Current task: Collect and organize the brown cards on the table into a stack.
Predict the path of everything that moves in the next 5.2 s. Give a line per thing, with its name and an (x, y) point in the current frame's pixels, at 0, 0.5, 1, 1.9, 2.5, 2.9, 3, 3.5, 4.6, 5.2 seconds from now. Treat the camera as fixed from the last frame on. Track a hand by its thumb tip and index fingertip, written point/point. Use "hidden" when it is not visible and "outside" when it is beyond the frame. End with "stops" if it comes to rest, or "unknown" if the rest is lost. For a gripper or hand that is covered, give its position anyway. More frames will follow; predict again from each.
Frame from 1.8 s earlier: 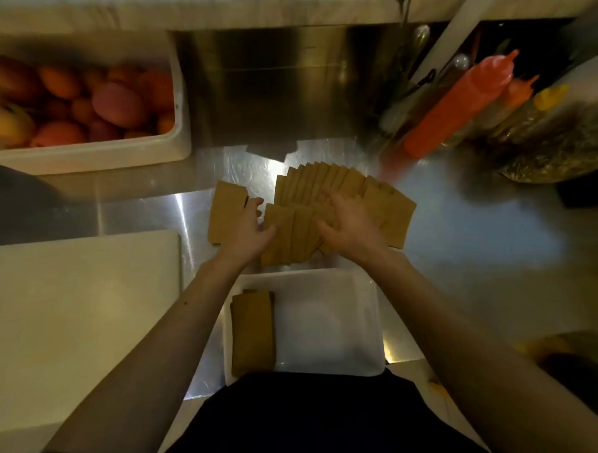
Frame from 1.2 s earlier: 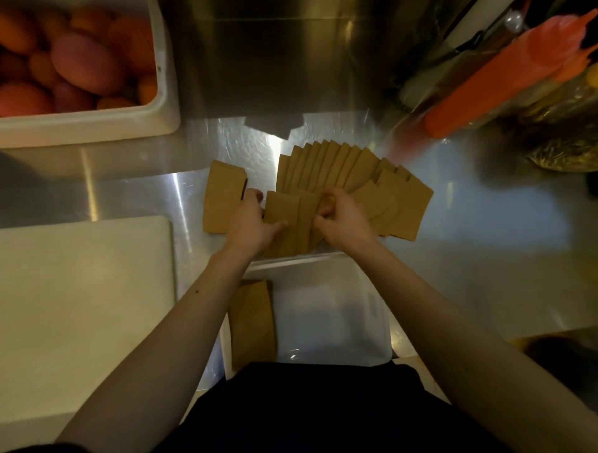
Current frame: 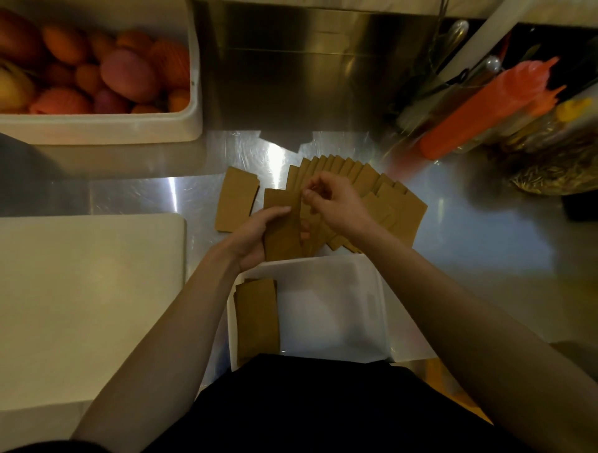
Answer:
stack of brown cards: (282, 225) (268, 234) (262, 234) (265, 235) (262, 236) (263, 235) (262, 235) (274, 234) (276, 240) (275, 242)
brown card: (313, 222) (304, 228) (304, 236) (294, 217) hidden hidden hidden hidden hidden hidden
brown card: hidden hidden hidden (323, 234) (314, 232) (317, 231) (320, 222) (293, 225) hidden hidden
brown card: hidden hidden hidden hidden hidden hidden hidden hidden (328, 226) (356, 223)
left hand: (292, 209)/(307, 210) (268, 195)/(287, 219) (240, 192)/(285, 213) (244, 192)/(292, 211) (240, 194)/(285, 215) (241, 194)/(285, 215) (242, 194)/(284, 213) (270, 186)/(318, 210) (283, 199)/(290, 209) (283, 200)/(290, 208)
right hand: (305, 192)/(302, 191) (314, 235)/(312, 230) (307, 229)/(318, 200) (307, 199)/(308, 185) (327, 225)/(339, 202) (329, 218)/(342, 198) (334, 211)/(343, 188) (305, 208)/(294, 181) (333, 225)/(370, 201) (365, 220)/(387, 195)

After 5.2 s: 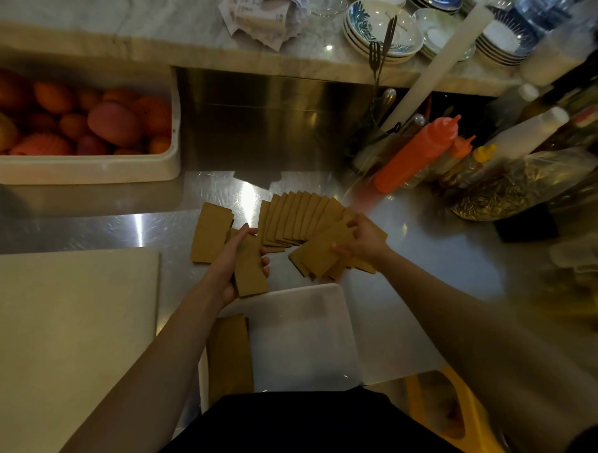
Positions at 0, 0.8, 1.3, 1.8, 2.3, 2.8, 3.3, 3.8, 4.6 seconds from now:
stack of brown cards: (249, 266) (249, 266) (251, 263) (274, 276) (288, 306) (304, 301) (319, 312) (325, 301) (317, 291)
brown card: (324, 249) (313, 261) (324, 249) (305, 268) hidden hidden hidden hidden hidden
brown card: hidden hidden hidden hidden hidden (334, 258) (322, 256) (346, 255) (349, 256)
left hand: (256, 227)/(263, 235) (257, 231)/(265, 241) (255, 224)/(268, 230) (281, 225)/(309, 239) (291, 259)/(314, 268) (299, 253)/(317, 260) (300, 266)/(314, 269) (324, 256)/(327, 258) (307, 245)/(320, 252)
right hand: (332, 246)/(350, 223) (320, 258)/(342, 248) (338, 239)/(342, 223) (317, 256)/(309, 235) (301, 283)/(302, 252) (356, 259)/(365, 246) (328, 251)/(345, 233) (352, 245)/(364, 223) (354, 251)/(362, 227)

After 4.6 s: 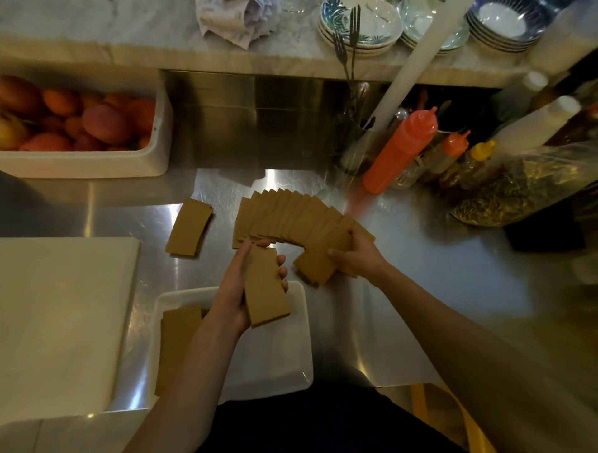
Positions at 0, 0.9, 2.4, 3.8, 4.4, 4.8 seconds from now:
stack of brown cards: (265, 286) (264, 282) (303, 315) (332, 312) (321, 290) (313, 277)
brown card: (323, 256) (327, 244) (306, 314) hidden hidden hidden
brown card: hidden hidden (356, 256) (354, 250) (352, 245) (342, 243)
left hand: (257, 240)/(274, 248) (258, 236)/(279, 244) (310, 280)/(325, 281) (312, 264)/(330, 267) (303, 243)/(326, 248) (295, 232)/(316, 238)
right hand: (327, 251)/(340, 226) (333, 240)/(344, 221) (306, 300)/(311, 265) (349, 257)/(371, 235) (350, 247)/(365, 230) (345, 245)/(362, 221)

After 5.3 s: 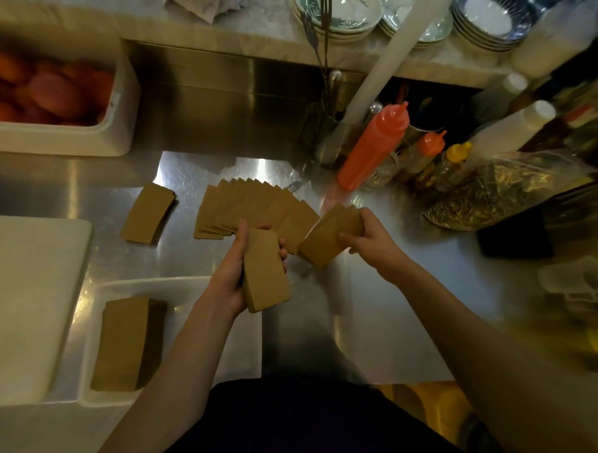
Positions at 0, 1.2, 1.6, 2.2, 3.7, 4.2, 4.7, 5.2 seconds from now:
stack of brown cards: (265, 270) (286, 289) (255, 281) (235, 267) (232, 262) (237, 268) (227, 286) (200, 288)
brown card: (331, 235) (288, 288) hidden hidden hidden hidden hidden hidden
brown card: (298, 225) (298, 225) (298, 225) (289, 226) (270, 226) (230, 264) hidden hidden
left hand: (250, 222)/(274, 229) (279, 246)/(305, 252) (234, 235)/(277, 243) (209, 221)/(246, 220) (207, 219)/(239, 216) (208, 229)/(253, 223) (201, 248)/(248, 245) (164, 248)/(226, 248)
right hand: (340, 232)/(346, 215) (298, 263)/(301, 230) (305, 232)/(321, 210) (290, 226)/(313, 204) (284, 213)/(279, 198) (230, 250)/(229, 213) (226, 248)/(228, 217) (271, 222)/(295, 201)

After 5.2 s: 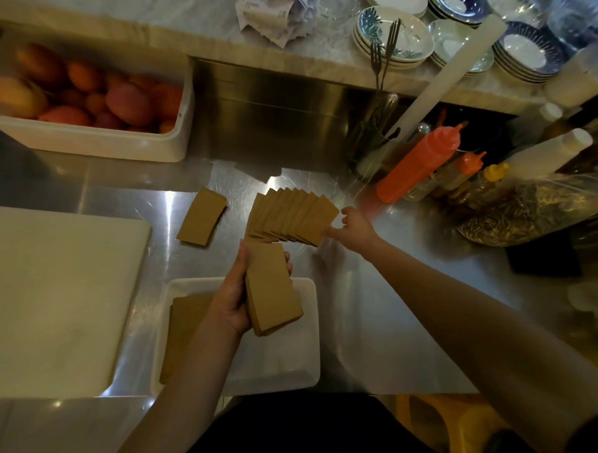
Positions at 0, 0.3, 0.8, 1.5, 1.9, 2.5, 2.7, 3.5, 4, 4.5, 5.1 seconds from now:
stack of brown cards: (272, 288) (280, 286) (302, 293) (279, 299) (259, 286) (238, 292) (238, 293) (239, 288) (234, 268) (230, 257) (222, 257)
brown card: (317, 221) (316, 220) (321, 223) (313, 222) (317, 227) (258, 276) (239, 280) (228, 287) hidden hidden hidden
left hand: (252, 248)/(288, 253) (255, 246)/(291, 252) (279, 255)/(293, 248) (255, 258)/(272, 250) (239, 244)/(268, 247) (227, 245)/(264, 248) (227, 252)/(269, 254) (225, 253)/(256, 241) (219, 229)/(249, 219) (213, 220)/(243, 212) (201, 218)/(233, 212)
right hand: (319, 230)/(339, 212) (314, 225)/(335, 198) (314, 226)/(336, 198) (309, 224)/(335, 198) (323, 219)/(328, 203) (275, 256)/(268, 226) (253, 260)/(252, 230) (237, 273)/(252, 252) (297, 215)/(312, 197) (292, 218)/(314, 190) (285, 220)/(310, 197)

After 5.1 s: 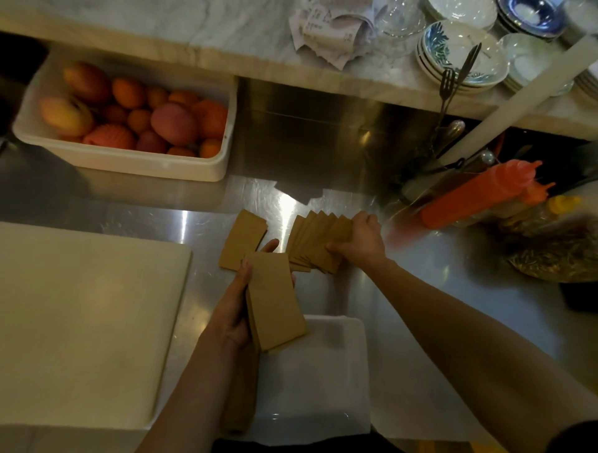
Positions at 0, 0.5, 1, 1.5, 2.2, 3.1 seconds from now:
stack of brown cards: (275, 302) (284, 302) (299, 315) (289, 320) (248, 312) (240, 306)
brown card: (333, 245) (357, 262) (308, 327) (291, 339) hidden hidden
brown card: hidden (339, 258) (339, 258) (339, 258) (320, 242) (318, 247)
left hand: (258, 265)/(282, 246) (270, 267)/(293, 248) (288, 281)/(314, 276) (274, 288)/(304, 271) (224, 273)/(263, 265) (214, 266)/(252, 248)
right hand: (327, 246)/(353, 221) (359, 246)/(364, 224) (299, 289)/(293, 249) (279, 298)/(288, 265) (317, 238)/(341, 217) (316, 242)/(335, 223)

